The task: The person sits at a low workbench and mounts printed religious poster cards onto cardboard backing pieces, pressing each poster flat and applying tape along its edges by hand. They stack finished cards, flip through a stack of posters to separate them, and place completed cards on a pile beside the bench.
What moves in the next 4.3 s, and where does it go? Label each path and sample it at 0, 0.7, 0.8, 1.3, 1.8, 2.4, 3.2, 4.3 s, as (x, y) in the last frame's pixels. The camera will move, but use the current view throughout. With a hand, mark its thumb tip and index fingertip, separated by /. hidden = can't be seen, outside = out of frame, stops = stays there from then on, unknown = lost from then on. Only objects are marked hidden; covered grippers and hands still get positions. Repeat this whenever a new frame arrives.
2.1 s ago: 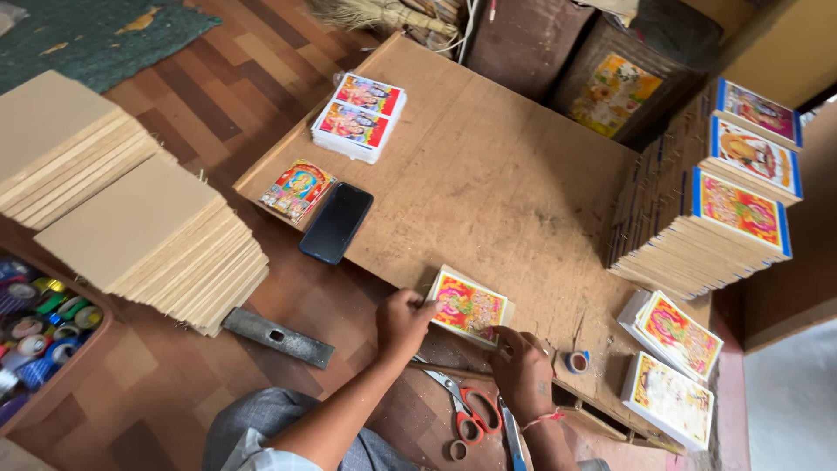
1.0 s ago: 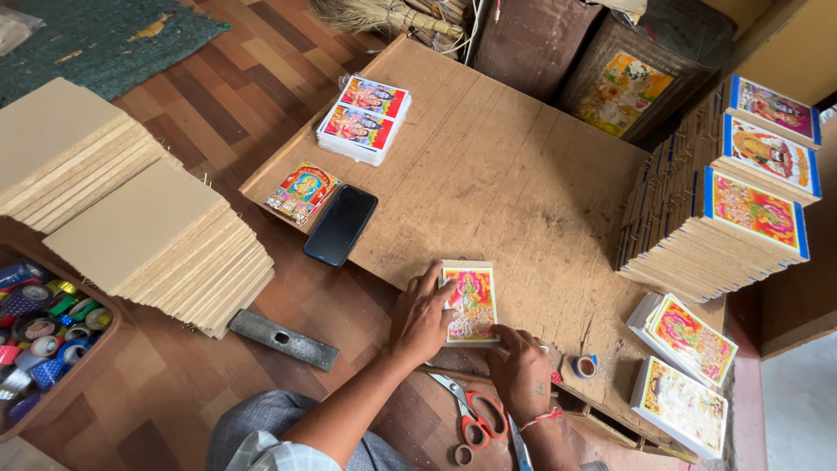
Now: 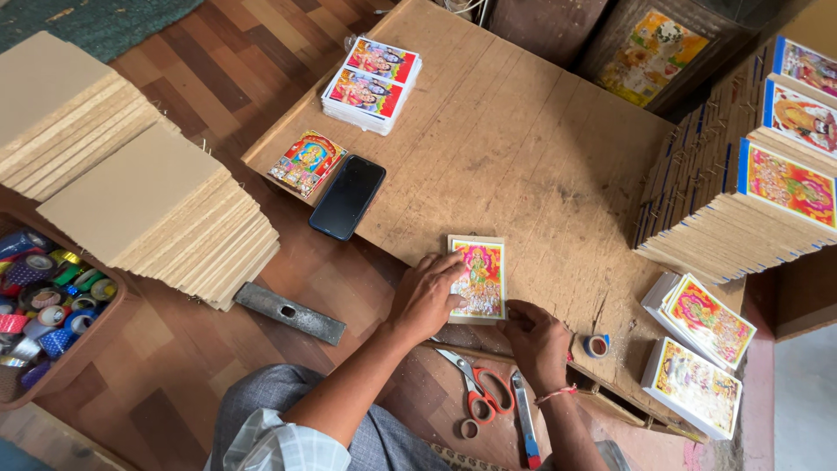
left hand: (462, 301)/(463, 265) (462, 298)/(462, 263) (460, 298)/(461, 263) (460, 295)/(460, 260) (460, 295)/(460, 262) (464, 296)/(461, 262) (478, 300)/(465, 262) (481, 307)/(483, 281)
right hand: (502, 323)/(511, 305) (498, 320)/(500, 303) (498, 319)/(499, 302) (497, 320)/(499, 298) (498, 318)/(500, 299) (505, 316)/(501, 297) (607, 345)/(619, 342) (586, 349)/(599, 343)

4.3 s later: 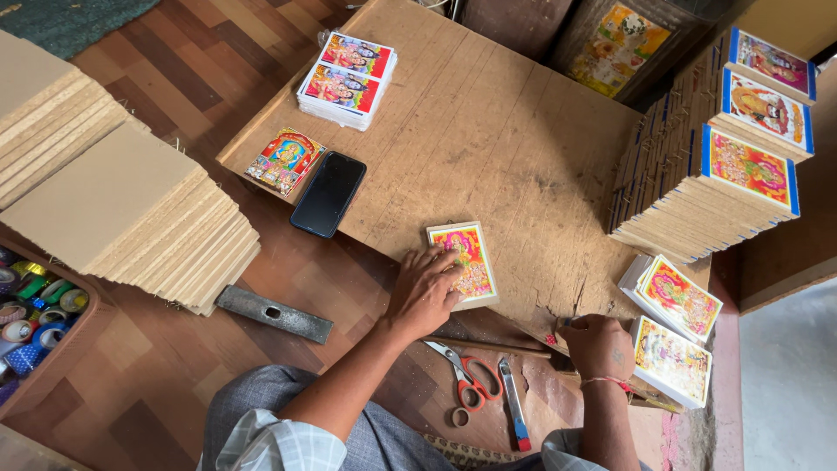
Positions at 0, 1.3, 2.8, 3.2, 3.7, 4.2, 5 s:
small roll of blue tape: (575, 324) (548, 291) (492, 293) (491, 302) (466, 343) hidden hidden
left hand: (458, 296)/(459, 270) (455, 295)/(460, 268) (495, 305)/(487, 290) (496, 317)/(488, 308) (474, 355)/(454, 351) (454, 309)/(424, 320) (447, 306)/(439, 309)
right hand: (563, 330)/(575, 324) (547, 304)/(552, 298) (515, 302)/(506, 289) (511, 307)/(504, 305) (483, 341)/(479, 340) (509, 298)/(509, 298) (499, 297)/(502, 298)

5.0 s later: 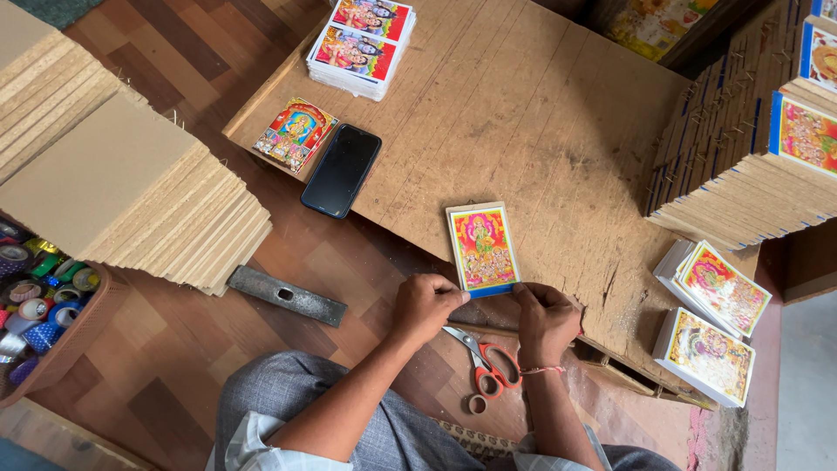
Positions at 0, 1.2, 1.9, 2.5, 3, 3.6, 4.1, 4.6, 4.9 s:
right hand: (521, 284)/(525, 286) (517, 285)/(527, 282) (506, 264)/(506, 234) (496, 269)/(492, 232) (496, 267)/(493, 230) stops

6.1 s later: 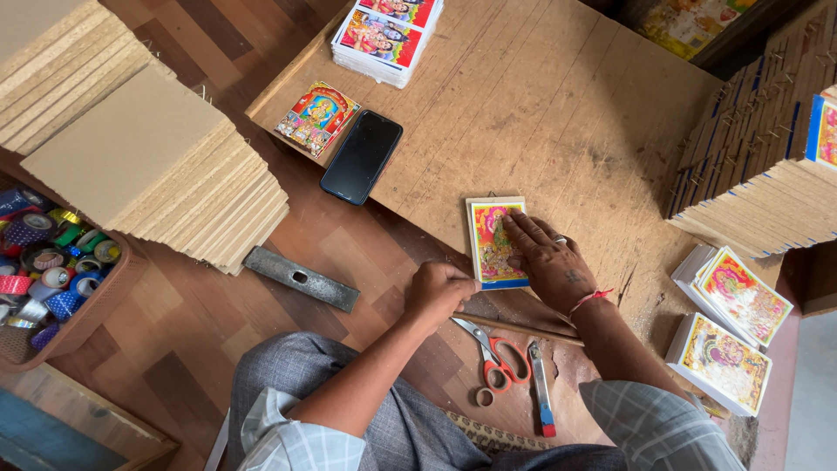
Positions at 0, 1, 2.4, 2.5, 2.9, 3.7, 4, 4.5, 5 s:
blue and red utility knife: (541, 389) (541, 389) (503, 314) (493, 310) (485, 300) (472, 380) stops
left hand: (478, 284)/(473, 290) (485, 284)/(481, 289) (470, 276)/(484, 258) (471, 276)/(484, 256) (470, 276)/(484, 254) (466, 268)/(482, 254) (441, 226)/(440, 216) (480, 238)/(468, 211) (484, 259)/(476, 281)
right hand: (511, 264)/(507, 218) (526, 281)/(528, 248) (498, 329)/(502, 289) (490, 324)/(490, 284) (485, 318)/(478, 280) (476, 280)/(515, 255) (499, 288)/(539, 228) (502, 294)/(518, 269) (539, 272)/(551, 266)

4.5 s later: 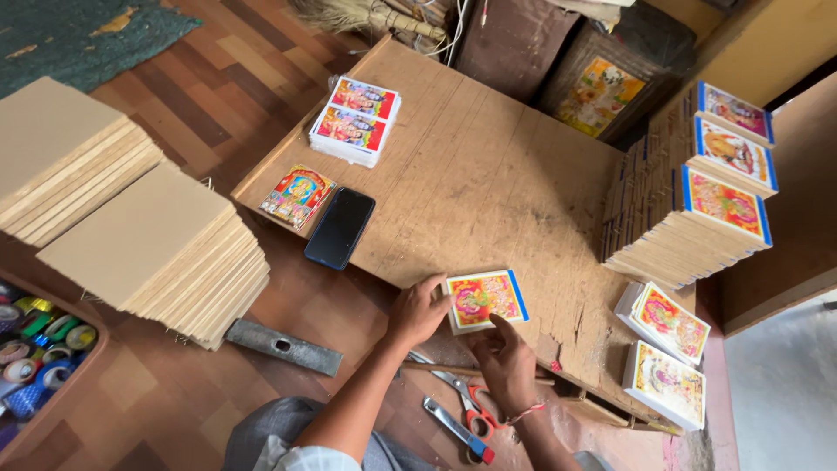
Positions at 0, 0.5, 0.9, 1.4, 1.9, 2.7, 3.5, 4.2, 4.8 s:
left hand: (457, 293)/(443, 270) (462, 312)/(457, 333) (464, 323)/(460, 331) (469, 320)/(463, 333) (473, 327)/(462, 337) (458, 323)/(458, 313) (474, 355)/(471, 302) (476, 360)/(470, 321) (476, 340)/(457, 349)
right hand: (482, 343)/(492, 318) (511, 319)/(520, 313) (509, 319)/(512, 317) (501, 316)/(511, 321) (507, 318)/(511, 319) (532, 331)/(530, 326) (496, 344)/(475, 344) (491, 348)/(482, 353) (510, 329)/(506, 330)

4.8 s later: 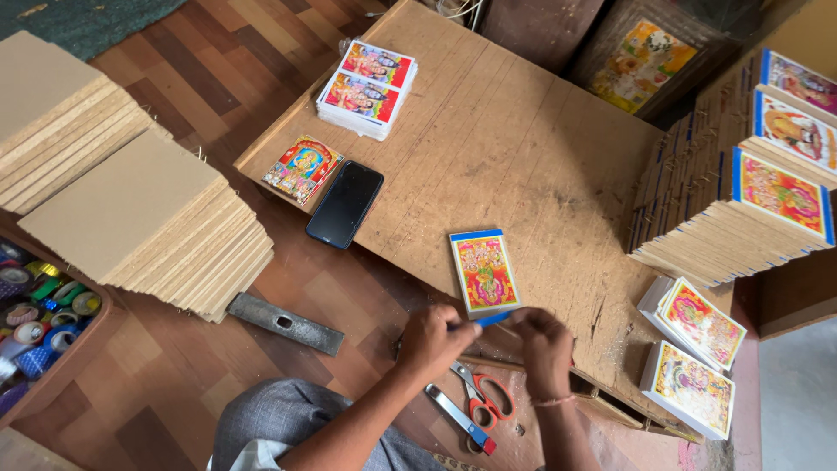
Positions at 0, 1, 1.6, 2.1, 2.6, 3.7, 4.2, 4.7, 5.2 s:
colorful deity poster on backing board: (484, 272) (484, 272) (484, 274) (484, 274) (481, 277) (469, 268) (466, 266) (467, 268) (460, 271)
blue and red utility knife: (460, 419) (460, 419) (460, 419) (460, 419) (460, 419) (480, 340) (461, 326) (450, 375) (441, 421)
left hand: (478, 326)/(458, 333) (468, 312)/(462, 317) (467, 313)/(461, 317) (466, 313)/(467, 322) (468, 316)/(468, 321) (457, 308)/(468, 288) (456, 309)/(465, 288) (454, 311)/(466, 289) (431, 284)/(435, 297)
right hand: (517, 316)/(514, 317) (524, 307)/(526, 309) (521, 309)/(528, 305) (482, 315)/(523, 310) (523, 306)/(527, 305) (485, 347)/(485, 318) (475, 335)/(466, 310) (477, 363)/(468, 348) (454, 313)/(495, 287)

